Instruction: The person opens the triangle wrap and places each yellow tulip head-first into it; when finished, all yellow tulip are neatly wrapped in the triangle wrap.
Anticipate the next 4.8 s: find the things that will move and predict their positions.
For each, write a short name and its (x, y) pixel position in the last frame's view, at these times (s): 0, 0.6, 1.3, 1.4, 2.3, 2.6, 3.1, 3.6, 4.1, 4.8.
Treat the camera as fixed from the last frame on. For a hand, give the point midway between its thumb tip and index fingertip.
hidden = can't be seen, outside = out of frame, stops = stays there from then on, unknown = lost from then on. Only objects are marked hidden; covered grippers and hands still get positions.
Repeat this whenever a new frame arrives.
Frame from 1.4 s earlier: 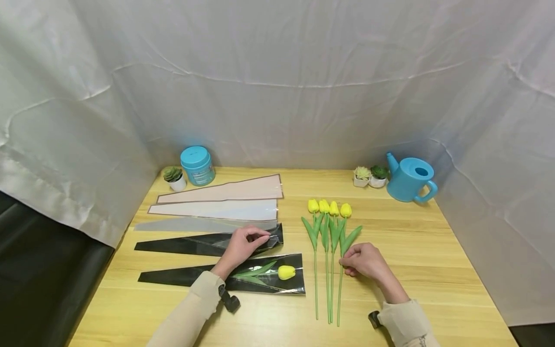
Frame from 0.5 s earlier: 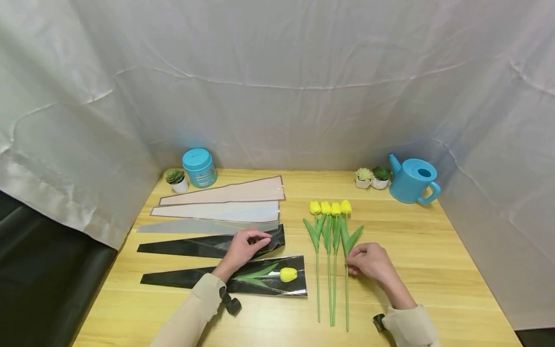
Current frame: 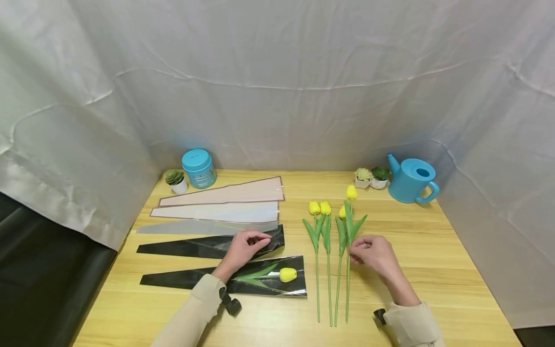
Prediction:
yellow tulip: (349, 246) (347, 234) (343, 216) (345, 213) (333, 218) (324, 222) (315, 224) (311, 226) (307, 226) (303, 228)
black triangle wrap: (217, 246) (217, 246) (217, 247) (217, 247) (216, 247) (216, 246) (222, 246) (227, 245) (232, 245) (234, 246)
left hand: (272, 240) (272, 240) (273, 240) (273, 240) (272, 240) (273, 239) (279, 237) (283, 236) (287, 235) (291, 234)
right hand: (352, 250) (348, 232) (342, 219) (342, 217) (325, 222) (317, 224) (308, 228) (303, 230) (300, 230) (297, 232)

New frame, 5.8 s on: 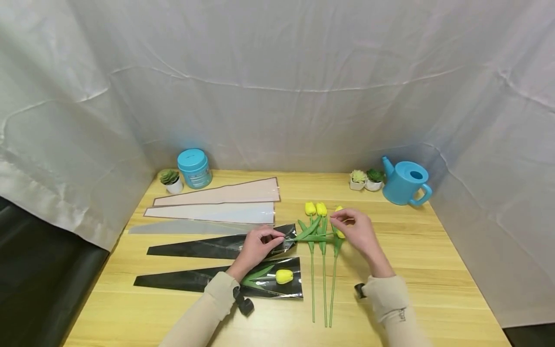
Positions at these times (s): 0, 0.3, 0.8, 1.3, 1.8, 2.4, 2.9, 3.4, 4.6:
yellow tulip: (297, 238) (297, 239) (297, 239) (297, 239) (296, 236) (291, 236) (287, 236) (283, 237) (277, 238)
right hand: (331, 220) (336, 227) (333, 234) (332, 234) (333, 230) (327, 230) (320, 231) (316, 232) (309, 235)

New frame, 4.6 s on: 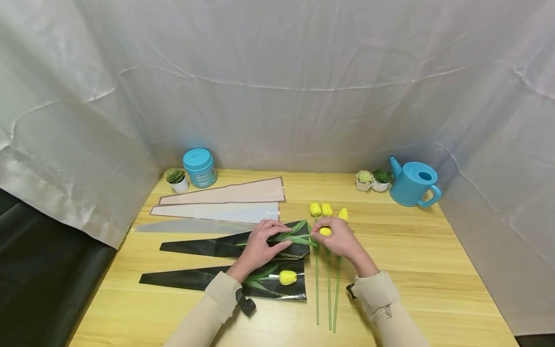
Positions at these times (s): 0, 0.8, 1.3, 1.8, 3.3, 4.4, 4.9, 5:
yellow tulip: (281, 238) (278, 240) (276, 241) (273, 241) (260, 245) (258, 249) stops
left hand: (293, 237) (288, 236) (286, 235) (287, 234) (290, 234) (281, 236) stops
right hand: (313, 235) (308, 235) (322, 221) (319, 228) (305, 235) (323, 238) (335, 239) (338, 240)

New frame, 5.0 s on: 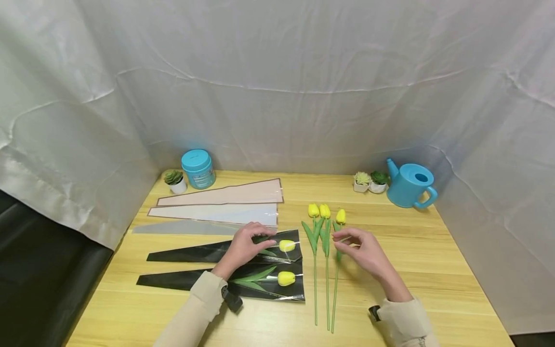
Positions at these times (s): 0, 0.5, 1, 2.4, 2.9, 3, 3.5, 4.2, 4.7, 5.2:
left hand: (277, 238) (263, 228) (264, 229) (269, 225) (269, 228) (269, 227) (271, 227) (269, 226) stops
right hand: (336, 241) (345, 253) (342, 262) (338, 265) stops

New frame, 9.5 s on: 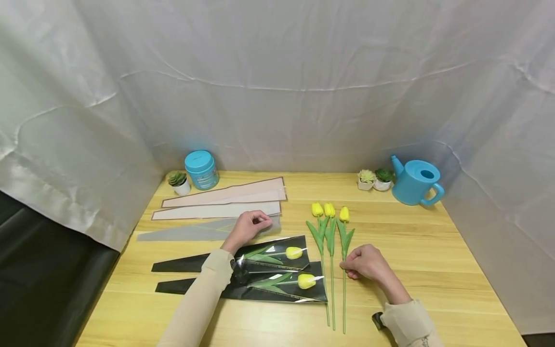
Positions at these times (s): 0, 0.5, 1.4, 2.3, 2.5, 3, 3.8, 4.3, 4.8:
yellow tulip: (344, 262) (347, 261) (353, 238) (357, 214) (360, 210) (352, 206) (331, 203) (319, 205) (308, 208)
right hand: (345, 267) (348, 264) (354, 236) (357, 213) (359, 209) (348, 207) (327, 204) (318, 205) (306, 209)

